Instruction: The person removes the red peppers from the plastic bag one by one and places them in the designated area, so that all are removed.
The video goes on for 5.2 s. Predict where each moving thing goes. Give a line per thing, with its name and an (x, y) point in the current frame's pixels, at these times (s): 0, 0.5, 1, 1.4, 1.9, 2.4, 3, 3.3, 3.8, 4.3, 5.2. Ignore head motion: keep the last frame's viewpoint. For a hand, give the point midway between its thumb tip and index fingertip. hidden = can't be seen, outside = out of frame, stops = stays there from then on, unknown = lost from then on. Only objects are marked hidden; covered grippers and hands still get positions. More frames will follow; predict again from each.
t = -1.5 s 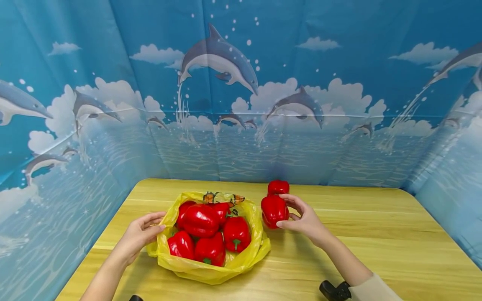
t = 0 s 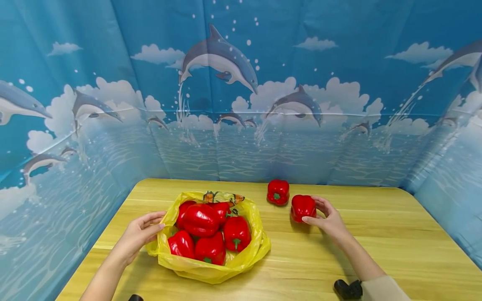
red bell pepper: (304, 209) (304, 203) (302, 198) (302, 195) (302, 193) (302, 194) stops
right hand: (315, 206) (315, 199) (313, 196) (312, 193) (312, 190) (312, 191) (314, 190) (314, 187) (302, 187) (276, 199) (248, 223)

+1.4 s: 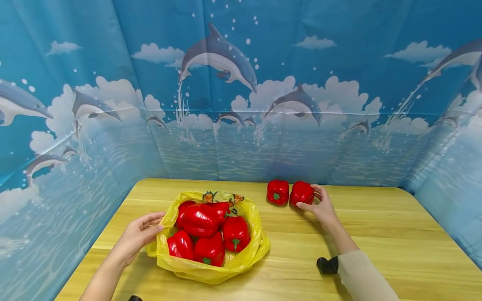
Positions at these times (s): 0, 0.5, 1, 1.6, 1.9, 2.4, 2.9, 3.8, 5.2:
right hand: (312, 193) (312, 190) (312, 191) (313, 190) (314, 187) (302, 186) (276, 198) (248, 222) (243, 232)

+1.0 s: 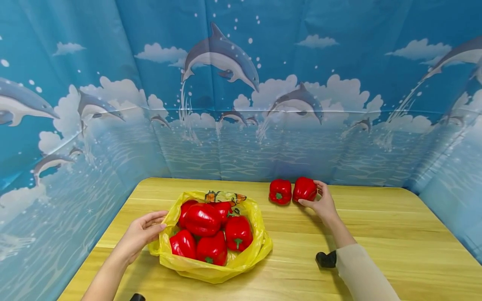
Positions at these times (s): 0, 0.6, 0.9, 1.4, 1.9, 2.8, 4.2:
right hand: (314, 190) (316, 189) (316, 186) (304, 184) (278, 196) (251, 220) (246, 230)

